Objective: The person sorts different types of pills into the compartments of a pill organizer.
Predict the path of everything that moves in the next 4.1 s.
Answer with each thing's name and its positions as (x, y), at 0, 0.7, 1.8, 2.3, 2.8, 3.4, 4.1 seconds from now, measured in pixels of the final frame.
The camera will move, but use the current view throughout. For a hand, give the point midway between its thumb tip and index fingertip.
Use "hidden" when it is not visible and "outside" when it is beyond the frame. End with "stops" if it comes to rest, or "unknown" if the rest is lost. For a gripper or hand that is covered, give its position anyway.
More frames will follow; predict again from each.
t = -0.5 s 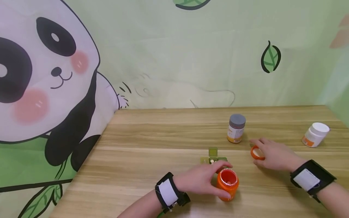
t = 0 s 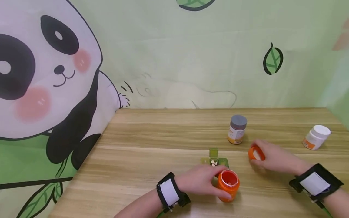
orange bottle cap: (256, 154) (228, 170) (230, 177) stops
right hand: (242, 151) (223, 166) (217, 171) (227, 169) (212, 170) (228, 172) (210, 172)

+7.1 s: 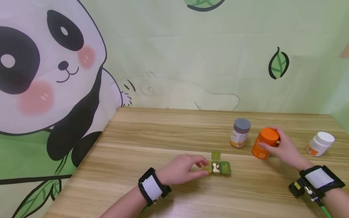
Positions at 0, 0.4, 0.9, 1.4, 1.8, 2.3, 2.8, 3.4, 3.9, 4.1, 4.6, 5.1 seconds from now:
left hand: (204, 164) (203, 160) (206, 161) (204, 162) (204, 163) (205, 162) (204, 163) (204, 163) (203, 163) (203, 162) (203, 152) (202, 146)
right hand: (254, 135) (251, 128) (212, 148) (208, 150) (211, 160) (210, 170) (209, 162) stops

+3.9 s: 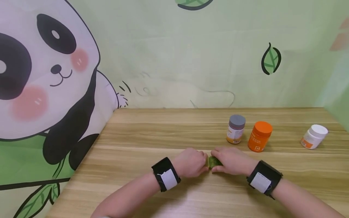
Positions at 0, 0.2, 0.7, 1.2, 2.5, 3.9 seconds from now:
white pill bottle: (314, 137) (314, 137) (314, 137) (314, 137) (314, 137) (260, 168)
white bottle cap: (319, 130) (319, 130) (319, 130) (319, 130) (319, 130) (263, 161)
left hand: (200, 161) (200, 160) (199, 150) (198, 144) (198, 149) (211, 170)
right hand: (207, 161) (208, 161) (208, 161) (208, 161) (290, 126) (248, 162)

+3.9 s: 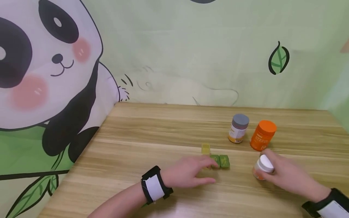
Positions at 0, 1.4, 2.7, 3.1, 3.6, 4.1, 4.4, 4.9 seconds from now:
white pill bottle: (262, 169) (217, 188) stops
white bottle cap: (266, 163) (219, 183) (221, 184) (221, 183) (221, 183) (227, 177) (238, 175) (242, 174)
left hand: (212, 169) (210, 183) (214, 184) (213, 185) stops
right hand: (249, 162) (205, 177) (209, 179) (208, 177) (211, 179) (215, 172) (224, 170) (230, 170)

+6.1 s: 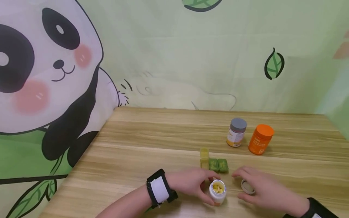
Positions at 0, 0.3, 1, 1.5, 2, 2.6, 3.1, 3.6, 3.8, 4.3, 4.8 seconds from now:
white pill bottle: (218, 192) (217, 193) (221, 189) (222, 159) (217, 160) (216, 160) (216, 160) (216, 160) (216, 160) (216, 160) (232, 155)
left hand: (212, 185) (197, 166) stops
right hand: (227, 181) (213, 184) (212, 184) (214, 157) (210, 156) (210, 155) (211, 156) (210, 156) (210, 156) (210, 156) (222, 154)

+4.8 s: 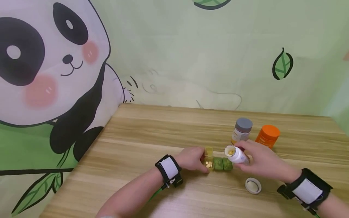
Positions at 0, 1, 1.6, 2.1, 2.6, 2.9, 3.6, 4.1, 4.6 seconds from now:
white pill bottle: (237, 155) (225, 189) stops
white bottle cap: (253, 185) (253, 185) (253, 185) (253, 186) (247, 176) (236, 172) (227, 183) stops
left hand: (201, 162) (202, 162) (207, 158) (223, 183) (222, 186) stops
right hand: (227, 153) (216, 184) (235, 175) (238, 179) (236, 172) (225, 169) (219, 179) (217, 178) (221, 176)

